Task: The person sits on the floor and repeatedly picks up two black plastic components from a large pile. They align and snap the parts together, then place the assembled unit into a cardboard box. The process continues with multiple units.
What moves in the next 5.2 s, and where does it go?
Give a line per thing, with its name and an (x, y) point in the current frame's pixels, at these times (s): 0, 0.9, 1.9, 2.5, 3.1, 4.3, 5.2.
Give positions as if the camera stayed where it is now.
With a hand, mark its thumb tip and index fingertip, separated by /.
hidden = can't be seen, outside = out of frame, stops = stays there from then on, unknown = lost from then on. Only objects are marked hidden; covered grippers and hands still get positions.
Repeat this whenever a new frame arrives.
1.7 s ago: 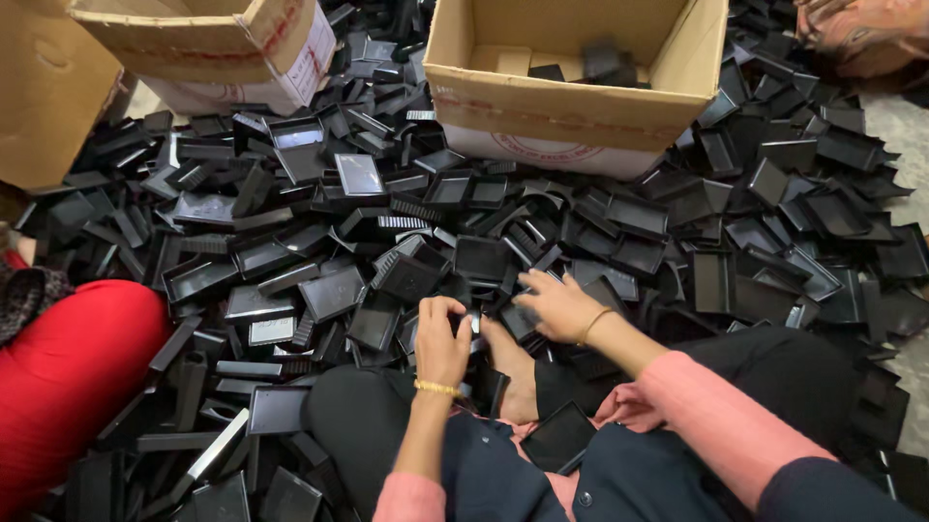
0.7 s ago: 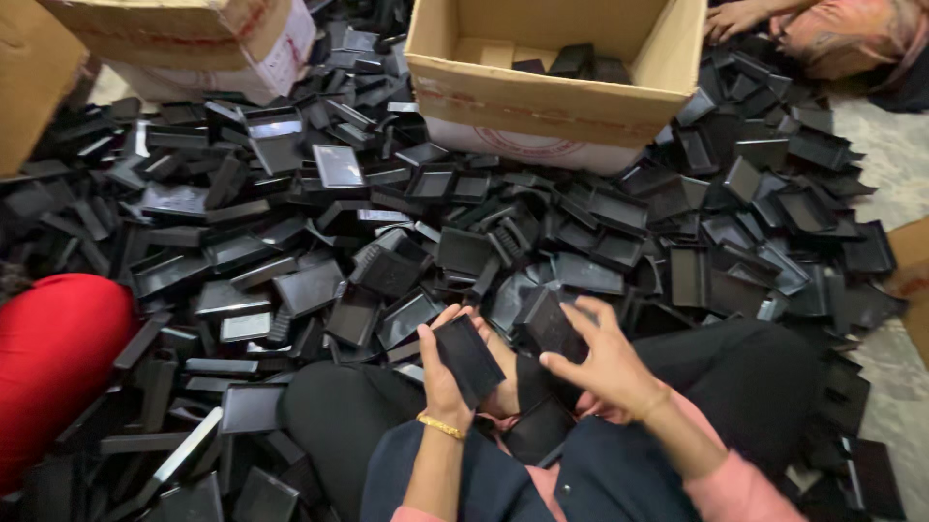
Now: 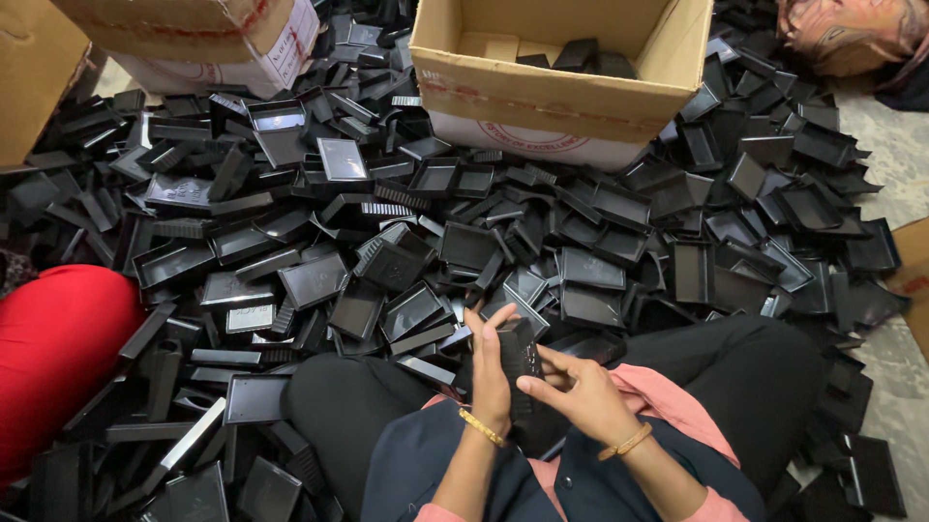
black plastic case half: (508, 362) (567, 78) hidden hidden hidden hidden hidden
black plastic case lid: (524, 360) (573, 76) hidden hidden hidden hidden hidden
black plastic case half: (359, 310) (355, 298) (491, 340) (491, 367) hidden hidden hidden
black plastic case lid: hidden hidden (511, 333) (494, 376) hidden hidden hidden
black plastic case half: hidden hidden (384, 306) (384, 306) (395, 292) (499, 372) (529, 121)
black plastic case lid: hidden hidden hidden hidden hidden (516, 372) (532, 122)
left hand: (485, 329)/(510, 311) (390, 267)/(377, 258) (453, 299)/(493, 284) (439, 326)/(459, 343) (419, 305)/(408, 308) (464, 334)/(494, 326) (428, 312)/(423, 302)
right hand: (525, 386)/(530, 347) (586, 191)/(558, 184) (516, 371)/(525, 323) (513, 405)/(526, 382) (493, 261)/(468, 224) (516, 399)/(522, 352) (562, 196)/(557, 190)

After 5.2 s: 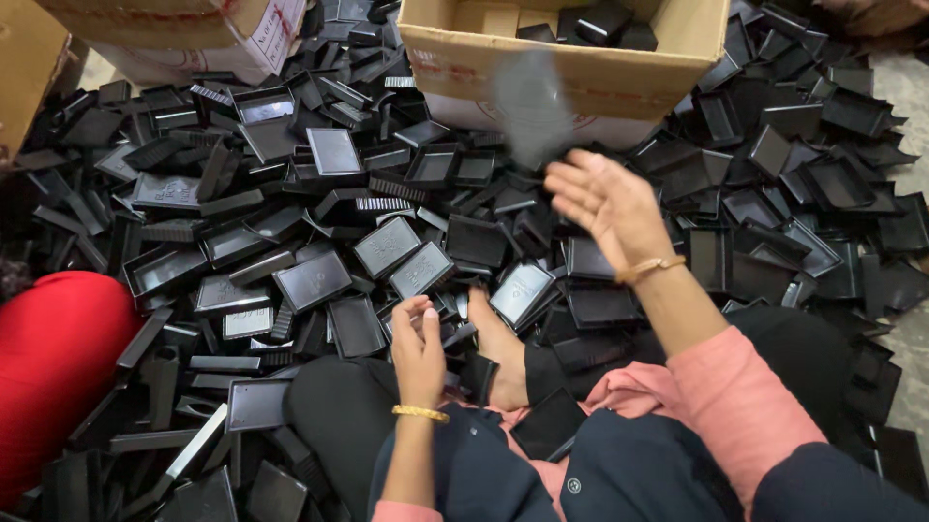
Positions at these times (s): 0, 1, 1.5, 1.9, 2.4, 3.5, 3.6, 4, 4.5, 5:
black plastic case half: (424, 316) (470, 342) (509, 338) (520, 346) (516, 365) hidden hidden hidden hidden hidden
black plastic case lid: hidden (563, 272) (534, 330) (532, 340) (516, 374) hidden hidden hidden hidden hidden
black plastic case half: hidden (412, 311) (412, 311) (412, 311) (412, 311) (482, 341) (489, 345) (514, 362) (555, 144) hidden
black plastic case lid: hidden hidden hidden hidden (535, 311) (532, 331) (516, 337) (520, 360) (560, 141) hidden
black plastic case half: hidden hidden hidden hidden hidden (422, 304) (422, 304) (422, 304) (415, 303) (468, 304)
black plastic case tray: hidden (586, 310) (586, 310) (586, 310) (586, 310) (586, 310) (586, 310) (586, 310) (586, 310) (557, 338)
left hand: (430, 310)/(425, 300) (425, 309)/(460, 297) (480, 304)/(508, 290) (488, 311)/(513, 296) (469, 311)/(485, 334) (432, 304)/(476, 281) (453, 307)/(491, 287) (477, 301)/(501, 321) (450, 310)/(434, 292) (446, 302)/(434, 263)
right hand: (568, 187)/(563, 181) (549, 292)/(572, 273) (522, 352)/(547, 327) (519, 360)/(540, 336) (520, 408)/(528, 391) (524, 345)/(530, 311) (507, 353)/(527, 303) (514, 370)/(505, 355) (599, 191)/(578, 194) (580, 372)/(565, 336)

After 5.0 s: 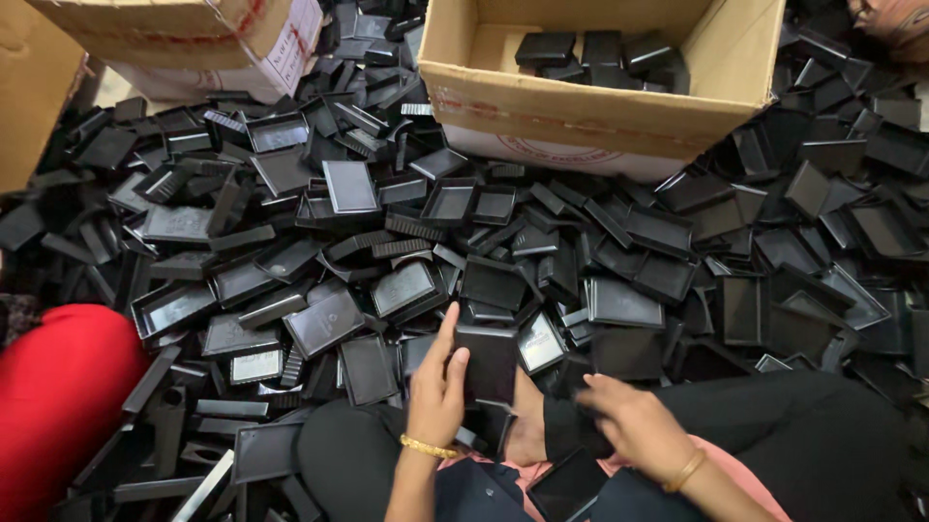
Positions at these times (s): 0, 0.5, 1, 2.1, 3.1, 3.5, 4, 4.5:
black plastic case half: (486, 364) (532, 401) (533, 403) (504, 54) (504, 54) (504, 54) (504, 54) hidden
black plastic case tray: (578, 394) (550, 396) (542, 401) (504, 51) (504, 51) (504, 51) (504, 51) hidden
black plastic case half: hidden hidden hidden (423, 352) (433, 403) (496, 389) (493, 416) (562, 38)
black plastic case lid: hidden hidden hidden hidden (514, 404) (515, 402) (493, 430) (562, 34)
left hand: (462, 352)/(450, 310) (505, 361)/(533, 352) (498, 362)/(520, 336) (459, 379)/(450, 326) (375, 377)/(416, 357) (454, 370)/(489, 354) (435, 380)/(459, 397) (424, 348)/(399, 323)
right hand: (600, 421)/(584, 380) (535, 419)/(557, 350) (542, 411)/(538, 359) (480, 410)/(469, 369) (524, 441)/(528, 379) (509, 449)/(522, 386) (515, 458)/(528, 425) (533, 309)/(521, 294)

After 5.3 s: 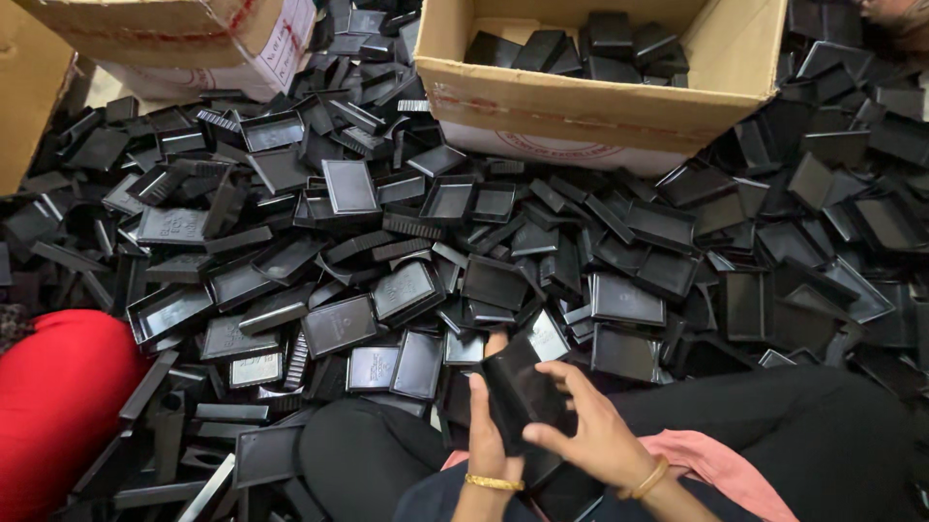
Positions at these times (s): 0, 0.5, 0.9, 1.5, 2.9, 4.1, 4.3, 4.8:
black plastic case half: (508, 397) (512, 395) (524, 414) hidden hidden hidden hidden hidden
black plastic case lid: (533, 386) (527, 391) (524, 430) hidden hidden hidden hidden hidden
black plastic case half: hidden hidden hidden (534, 451) (548, 394) (544, 275) (533, 377) (559, 220)
black plastic case lid: hidden hidden hidden hidden (562, 392) (547, 269) (535, 374) (564, 215)
left hand: (475, 377)/(500, 344) (476, 375)/(498, 341) (479, 381)/(477, 406) (519, 438)/(517, 405) (500, 362)/(525, 338) (445, 369)/(456, 358) (504, 379)/(499, 349) (480, 384)/(456, 355)
right hand: (532, 427)/(540, 367) (530, 444)/(537, 390) (542, 455)/(557, 426) (697, 182)/(710, 168) (550, 427)/(567, 366) (588, 299)/(585, 278) (554, 381)/(550, 358) (597, 245)/(605, 256)

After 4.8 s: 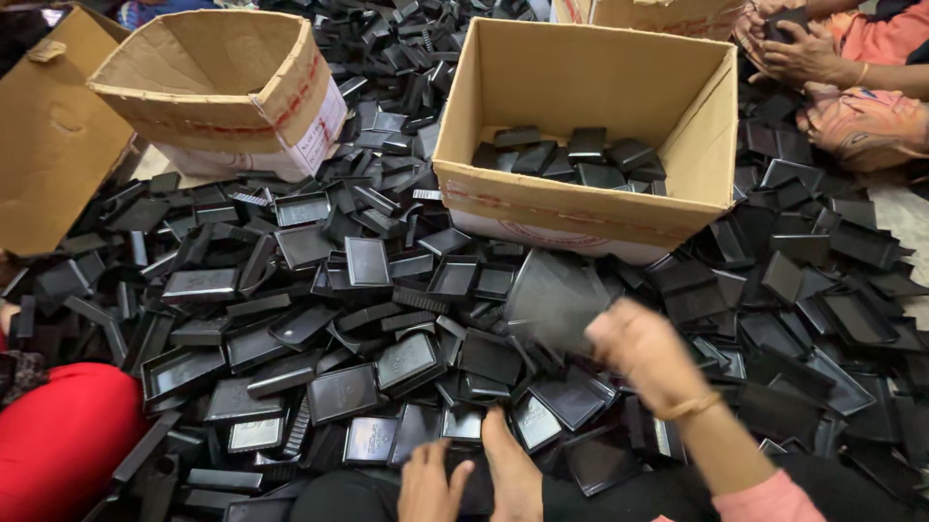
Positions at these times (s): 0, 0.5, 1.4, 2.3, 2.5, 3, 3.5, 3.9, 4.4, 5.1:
black plastic case half: (462, 423) (468, 442) (510, 467) (518, 487) (507, 506) hidden hidden hidden hidden hidden
black plastic case lid: hidden (629, 433) (526, 462) (519, 494) (509, 514) hidden hidden hidden hidden hidden
black plastic case half: hidden hidden hidden hidden hidden hidden hidden hidden (480, 507) (521, 502)
black plastic case lid: hidden hidden hidden hidden hidden hidden hidden hidden (606, 445) (553, 494)
left hand: (475, 463)/(452, 430) (454, 442)/(432, 389) (469, 427)/(501, 406) (487, 441)/(476, 454) (476, 459)/(467, 483) (443, 408)/(440, 392) (457, 345)/(439, 307) (459, 430)/(459, 407) outside/(471, 492) (525, 477)/(513, 446)
right hand: (589, 326)/(597, 337) (629, 463)/(612, 387) (523, 505)/(534, 437) (542, 505)/(536, 489) outside/(541, 520) (564, 297)/(558, 280) (525, 330)/(541, 285) (539, 427)/(546, 353) (597, 467)/(600, 424) outside/(561, 492)

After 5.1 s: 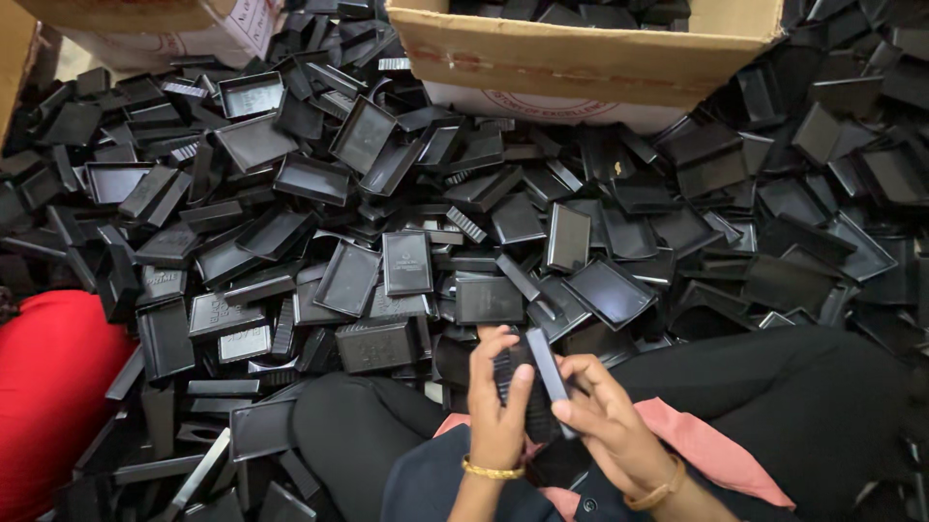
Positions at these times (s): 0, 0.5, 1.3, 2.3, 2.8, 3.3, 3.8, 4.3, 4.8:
black plastic case half: (517, 389) (526, 393) (570, 402) hidden hidden hidden hidden hidden hidden
black plastic case lid: (549, 380) (539, 391) (565, 414) hidden hidden hidden hidden hidden hidden
black plastic case half: hidden hidden hidden (489, 427) (521, 408) (535, 436) (500, 276) hidden hidden
black plastic case lid: hidden hidden hidden (526, 320) (538, 411) (542, 432) (504, 271) hidden hidden
black plastic case half: hidden hidden hidden hidden hidden hidden hidden (404, 323) (501, 380)
black plastic case lid: hidden hidden hidden hidden (550, 306) (550, 306) (556, 310) (561, 313) (524, 364)
left hand: (521, 366)/(508, 338) (505, 366)/(517, 330) (531, 400)/(518, 361) (429, 369)/(458, 352) (481, 345)/(503, 338) (470, 363)/(515, 389) (417, 358)/(431, 352) (431, 358)/(384, 300) (483, 353)/(497, 312)
right hand: (556, 413)/(558, 377) (540, 430)/(552, 368) (600, 393)/(568, 382) (529, 336)/(528, 302) (537, 442)/(548, 373) (554, 445)/(527, 414) (531, 306)/(560, 306) (553, 351)/(561, 304) (538, 400)/(543, 339)

